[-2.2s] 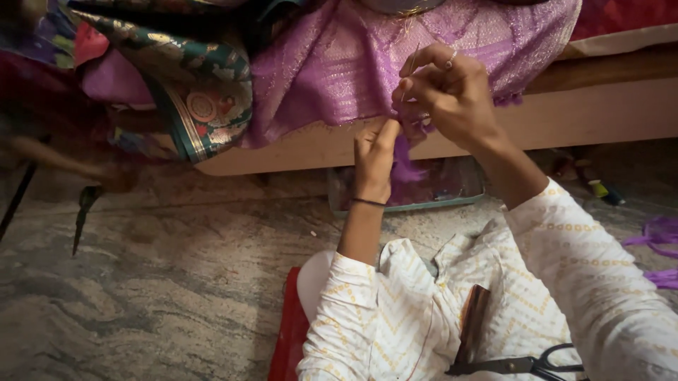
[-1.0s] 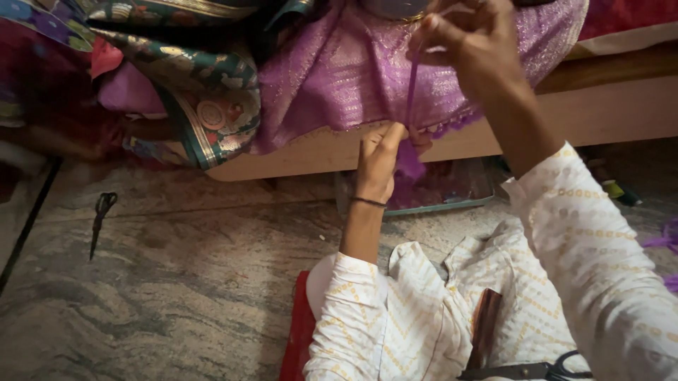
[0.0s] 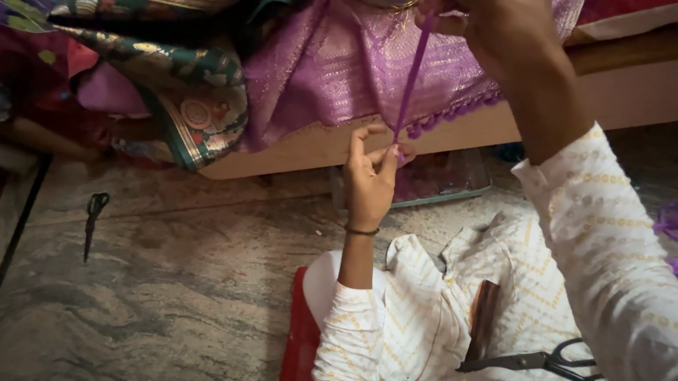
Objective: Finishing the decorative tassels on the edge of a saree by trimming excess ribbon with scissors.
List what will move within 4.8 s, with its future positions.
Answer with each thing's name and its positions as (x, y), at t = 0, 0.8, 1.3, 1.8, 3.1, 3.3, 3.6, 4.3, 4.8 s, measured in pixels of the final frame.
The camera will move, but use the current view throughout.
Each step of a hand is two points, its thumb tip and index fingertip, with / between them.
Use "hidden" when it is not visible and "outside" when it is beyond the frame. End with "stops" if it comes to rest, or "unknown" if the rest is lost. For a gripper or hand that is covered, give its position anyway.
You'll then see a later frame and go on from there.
purple tassel thread bundle: (409, 93) (406, 160) (402, 172) (406, 186) (405, 178) (407, 172) (405, 183) (411, 153) (408, 161)
brown comb: (482, 320) (482, 320) (482, 320) (482, 320) (482, 320) (482, 320) (482, 320) (482, 322) (494, 123)
left hand: (396, 148)/(386, 126) (400, 154)/(390, 158) (393, 154)/(388, 143) (404, 144)/(414, 147) (402, 159)/(411, 158) (399, 159)/(396, 143) (407, 148)/(414, 144) (409, 129)/(422, 130) (402, 133)/(411, 133)
right hand: outside (427, 150)/(417, 162) (405, 144)/(396, 151) (416, 164)/(405, 168) (407, 145)/(397, 150) (410, 155)/(400, 157) (413, 163)/(404, 164) (478, 315)/(475, 316) (471, 148)/(453, 130)

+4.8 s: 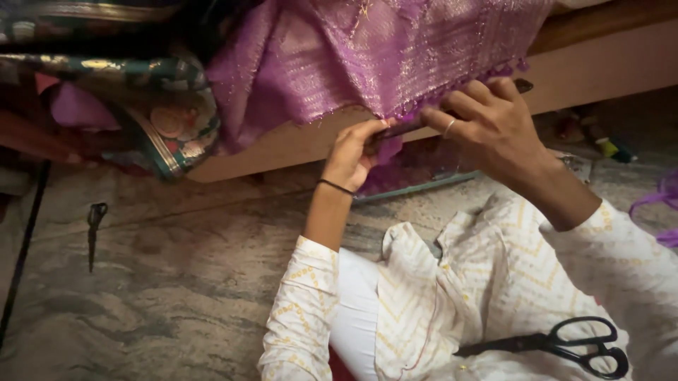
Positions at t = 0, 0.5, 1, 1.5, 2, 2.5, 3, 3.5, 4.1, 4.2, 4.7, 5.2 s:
purple tassel thread bundle: (389, 150) (386, 152) (376, 163) (390, 162) (383, 156) (387, 153) (381, 161) (378, 147) (379, 142) (374, 144) (369, 147) (368, 150)
brown comb: (445, 110) (440, 141) (448, 135) (452, 164) (413, 242) stops
left hand: (379, 123)/(389, 122) (376, 121)/(388, 121) (378, 129)/(382, 131) (377, 132)/(387, 132) (386, 149)/(392, 147) (375, 151)/(373, 137) (383, 133)/(389, 130) (367, 126)/(376, 127) (376, 128)/(380, 124) (372, 129)/(372, 124) (365, 126)/(370, 126) (363, 127)/(365, 127)
right hand: (444, 132)/(423, 117) (447, 140)/(430, 130) (428, 133)/(417, 129) (434, 161)/(416, 155) (467, 255)/(466, 258) (381, 131)/(372, 138) (392, 141)/(381, 131) (381, 131)/(374, 139) (390, 129)/(382, 125) (409, 80)/(404, 79) outside outside

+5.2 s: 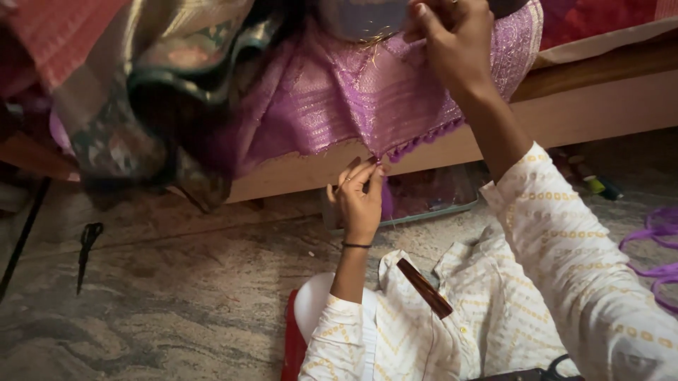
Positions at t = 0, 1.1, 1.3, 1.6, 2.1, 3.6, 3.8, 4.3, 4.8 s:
right hand: (418, 5)/(411, 4) (440, 70)/(433, 76) (493, 151)/(492, 153) unknown

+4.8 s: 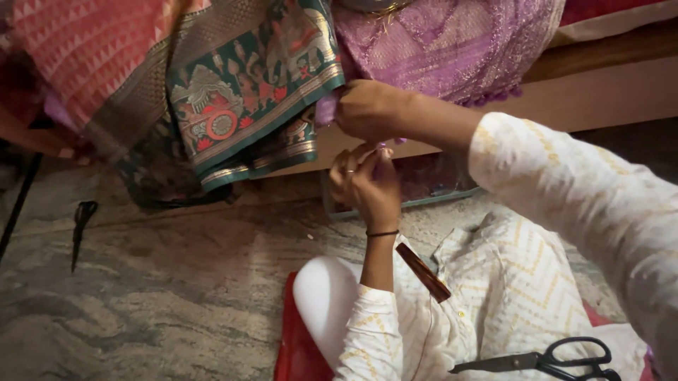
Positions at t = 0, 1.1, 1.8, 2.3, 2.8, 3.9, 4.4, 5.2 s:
purple tassel thread bundle: (379, 167) (367, 172) (378, 175) (366, 171) (380, 178) stops
right hand: (359, 138)/(363, 128) (358, 148)/(365, 140) (384, 156)/(379, 146) (342, 136)/(360, 132) (387, 162)/(378, 152) (407, 139)/(399, 141) (396, 174)/(393, 165) (395, 147)/(393, 148)

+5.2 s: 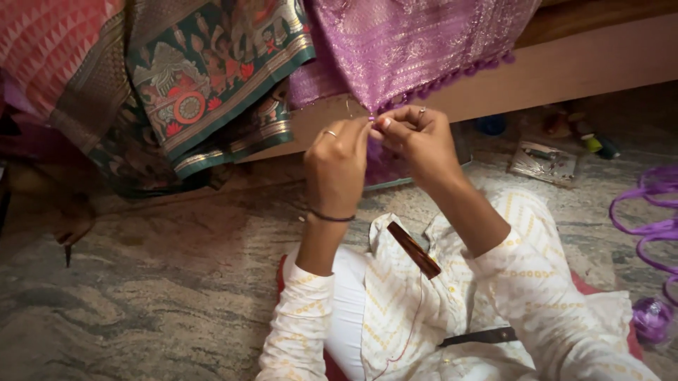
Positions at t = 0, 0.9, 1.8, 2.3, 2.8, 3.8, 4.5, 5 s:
purple tassel thread bundle: (374, 151) (383, 153) (378, 151) (378, 151) (382, 152) (378, 142) (384, 141) (387, 126)
thin gold thread: (355, 111) (365, 120) (376, 122) (375, 122) (387, 123) (367, 109) stops
left hand: (367, 127)/(365, 121) (374, 130)/(371, 126) (368, 123)/(374, 124) (363, 121)/(363, 124) (380, 127)/(380, 119) (360, 110)/(358, 112) (363, 114)/(366, 117) (347, 107)/(363, 104)
right hand: (385, 118)/(383, 119) (386, 129)/(383, 120) (388, 130)/(390, 123) (397, 123)/(396, 125) (394, 124)/(395, 124) (374, 114)/(377, 104) (378, 122)/(376, 110) (397, 92)/(394, 92)

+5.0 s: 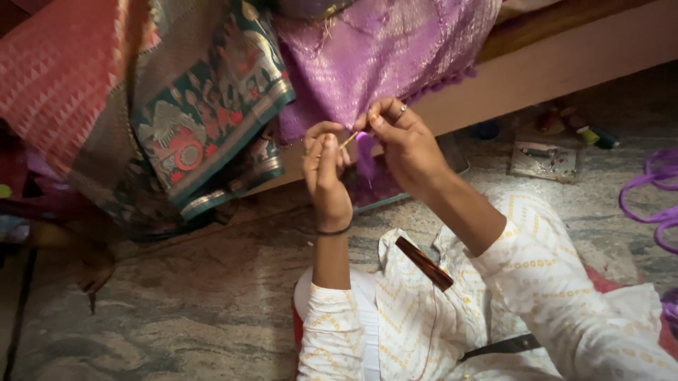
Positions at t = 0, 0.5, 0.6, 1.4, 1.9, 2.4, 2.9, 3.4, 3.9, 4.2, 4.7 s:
purple tassel thread bundle: (364, 155) (364, 155) (364, 155) (364, 155) (380, 153) (384, 159) (374, 167) (374, 167) (369, 155) (363, 158) (359, 159)
large black-handled scissors: (518, 344) (518, 344) (518, 344) (540, 340) (550, 332) (524, 252) (456, 209) (452, 208) (466, 201) (467, 196) (480, 172)
thin gold thread: (349, 139) (361, 123) (361, 122) (355, 134) (351, 136) (348, 138) (344, 139) (329, 141) hidden hidden hidden
left hand: (330, 137)/(345, 131) (356, 121)/(360, 137) (357, 120)/(361, 133) (373, 143)/(350, 125) (350, 142)/(350, 141) (341, 148)/(343, 145) (337, 150)/(338, 148) (342, 148)/(343, 147) (356, 136)/(355, 130) (353, 136)/(358, 132) (342, 121)/(362, 119)
right hand: (374, 116)/(372, 117) (368, 117)/(370, 117) (369, 116)/(371, 118) (589, 373)/(563, 355) (574, 351)/(563, 333) (525, 283)/(539, 286) (469, 222)/(484, 237) (466, 229)/(487, 240) (488, 219)/(515, 238) (490, 215)/(510, 230) (496, 206)/(525, 194)

